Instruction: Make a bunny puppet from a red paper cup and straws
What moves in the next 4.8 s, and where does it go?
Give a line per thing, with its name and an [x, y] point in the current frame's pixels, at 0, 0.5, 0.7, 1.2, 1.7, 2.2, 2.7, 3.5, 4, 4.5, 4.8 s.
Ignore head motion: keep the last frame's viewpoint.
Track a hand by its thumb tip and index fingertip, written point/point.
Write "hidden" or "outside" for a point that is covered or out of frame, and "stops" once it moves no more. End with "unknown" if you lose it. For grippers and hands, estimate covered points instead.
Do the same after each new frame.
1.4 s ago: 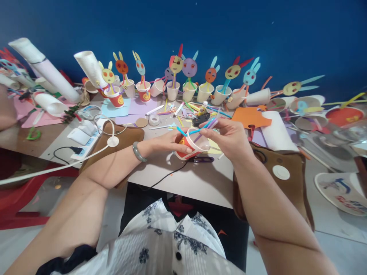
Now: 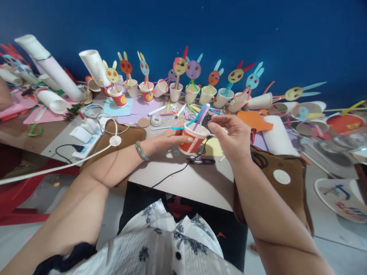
red paper cup: [193, 140] [194, 146] [194, 145] [194, 144] [191, 132] [191, 132] [196, 134] [198, 141] [199, 144] stops
blue bendy straw: [188, 124] [190, 132] [190, 130] [190, 130] [183, 118] [184, 119] [188, 128] [193, 140] [195, 142] stops
purple straw: [201, 118] [203, 125] [204, 125] [204, 125] [194, 108] [195, 110] [200, 123] [211, 141] [210, 143] [207, 145] [207, 145]
left hand: [196, 139]/[201, 134] [198, 147]/[201, 143] [198, 146]/[199, 143] [198, 146]/[202, 139] [193, 132]/[197, 124] [193, 133]/[198, 122] [192, 145]/[200, 125] [194, 158]/[202, 131] [195, 160]/[202, 133] stops
right hand: [206, 123]/[211, 120] [202, 128]/[203, 126] [203, 128]/[205, 126] [202, 128]/[205, 126] [208, 120]/[209, 121] [207, 122]/[214, 126] [204, 131]/[208, 123] [201, 139]/[196, 138] [200, 141]/[193, 142] stops

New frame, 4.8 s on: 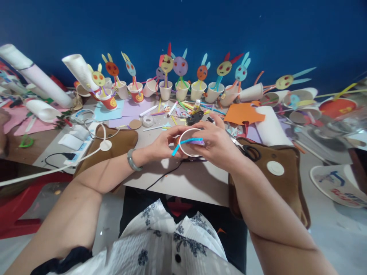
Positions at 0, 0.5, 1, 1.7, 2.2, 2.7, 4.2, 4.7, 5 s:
red paper cup: [190, 143] [190, 141] [184, 138] [188, 145] [186, 142] [181, 129] [187, 141] stops
blue bendy straw: [185, 142] [186, 138] [183, 131] [184, 135] [181, 131] [173, 119] [180, 139] [180, 139] [182, 141]
purple straw: [197, 142] [196, 138] [191, 128] [194, 132] [191, 125] [180, 110] [195, 129] [197, 139] [200, 143]
left hand: [185, 160]/[191, 131] [188, 156]/[191, 130] [190, 147]/[191, 130] [187, 153]/[193, 141] [184, 146]/[189, 141] [180, 133]/[187, 120] [183, 156]/[190, 131] stops
right hand: [188, 140]/[184, 142] [185, 139]/[183, 141] [188, 134]/[190, 132] [192, 128]/[195, 129] [193, 122]/[194, 120] [193, 118]/[199, 120] [191, 135]/[189, 136] [190, 138]/[186, 138] [190, 142]/[185, 142]

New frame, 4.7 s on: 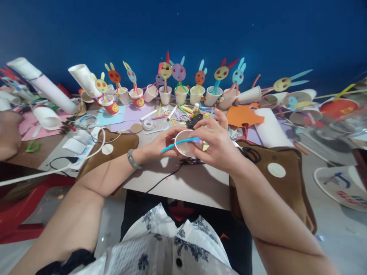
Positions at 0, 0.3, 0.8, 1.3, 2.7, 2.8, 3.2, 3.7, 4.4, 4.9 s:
red paper cup: [187, 144] [187, 145] [188, 146] [188, 145] [187, 141] [187, 141] [188, 140] [187, 143] [183, 140] [179, 132]
blue bendy straw: [179, 142] [181, 144] [183, 145] [183, 144] [184, 138] [183, 138] [182, 135] [181, 140] [177, 137] [166, 124]
purple straw: [196, 141] [199, 145] [196, 144] [196, 144] [195, 137] [196, 137] [197, 134] [195, 136] [192, 132] [177, 115]
left hand: [181, 159]/[188, 133] [182, 160]/[188, 134] [185, 161]/[189, 136] [184, 161]/[189, 135] [181, 138]/[179, 140] [181, 136]/[178, 138] [178, 128]/[173, 132] [183, 147]/[181, 116] [189, 155]/[195, 124] [179, 134]/[181, 111]
right hand: [189, 141]/[185, 141] [189, 145]/[184, 145] [189, 145]/[182, 146] [187, 145]/[183, 146] [186, 141]/[188, 145] [185, 141]/[189, 145] [187, 140]/[196, 146] [185, 142]/[187, 144] [182, 142]/[183, 137] [190, 126]/[195, 121]

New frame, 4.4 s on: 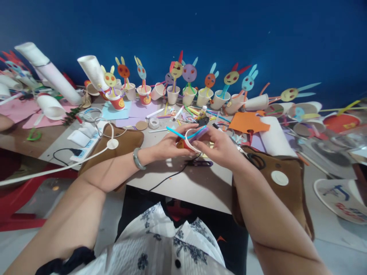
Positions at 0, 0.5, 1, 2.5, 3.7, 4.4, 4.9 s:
red paper cup: [191, 141] [188, 132] [187, 133] [179, 135] [179, 138] [181, 136] [181, 134]
blue bendy straw: [185, 137] [175, 124] [175, 124] [177, 119] [176, 123] [178, 121] [180, 119]
purple straw: [201, 134] [187, 115] [187, 114] [181, 123] [177, 127] [179, 125] [182, 122]
left hand: [197, 156]/[205, 126] [190, 135]/[190, 111] [189, 133]/[188, 112] [180, 121]/[178, 115] [184, 126]/[172, 128] [184, 124]/[176, 127] [187, 123]/[177, 125]
right hand: [190, 143]/[191, 138] [201, 128]/[205, 122] [202, 124]/[208, 128] [193, 126]/[202, 131] [178, 144]/[183, 128] [178, 136]/[182, 129] [179, 139]/[182, 130]

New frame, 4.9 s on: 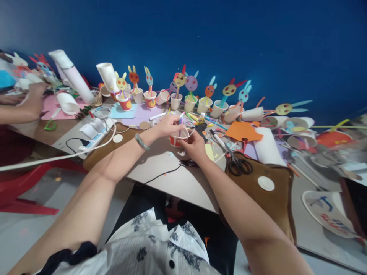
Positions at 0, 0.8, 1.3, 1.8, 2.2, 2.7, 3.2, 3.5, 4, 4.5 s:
red paper cup: [179, 136] [179, 136] [179, 138] [181, 135] [182, 134] [183, 133] [186, 128] [186, 134] stops
purple straw: [181, 125] [180, 125] [181, 127] [184, 124] [184, 124] [186, 123] [192, 121] [189, 123] stops
left hand: [186, 126]/[176, 127] [183, 132]/[182, 133] [184, 132]/[182, 133] [180, 110]/[177, 124] [180, 127]/[172, 131] [182, 123]/[177, 125] [179, 120]/[178, 121] [183, 123]/[172, 127] [183, 127]/[176, 127] [181, 123]/[180, 126]
right hand: [177, 140]/[181, 133] [178, 138]/[182, 136] [186, 134]/[190, 135] [191, 131]/[195, 133] [191, 130]/[195, 133] [192, 129]/[196, 133] stops

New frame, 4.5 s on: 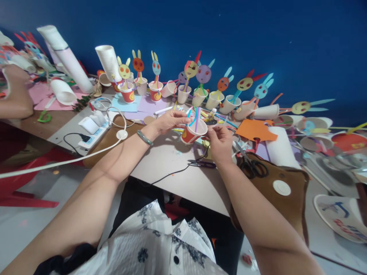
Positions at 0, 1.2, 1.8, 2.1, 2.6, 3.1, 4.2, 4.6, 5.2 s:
red paper cup: [194, 131] [193, 130] [195, 135] [200, 144] [201, 144] [201, 143] [201, 142] [203, 140] [206, 137]
blue bendy straw: [192, 121] [187, 122] [190, 129] [195, 138] [195, 139] [195, 139] [196, 139] [200, 136] [204, 133]
purple straw: [197, 120] [194, 118] [197, 127] [204, 136] [211, 136] [209, 137] [211, 137] [211, 133] [215, 129]
left hand: [194, 120]/[191, 122] [188, 131]/[196, 114] [195, 147]/[197, 138] [197, 158]/[206, 143] [199, 158]/[210, 139] [201, 158]/[211, 139] [203, 158]/[210, 137] [202, 152]/[208, 132] [201, 151]/[201, 143]
right hand: [207, 125]/[210, 130] [207, 125]/[207, 128] [216, 124]/[216, 122] [201, 136]/[204, 135] [207, 137]/[206, 136] [206, 138]/[207, 140] [205, 138]/[210, 140] [205, 135]/[209, 135] [210, 130]/[214, 125]

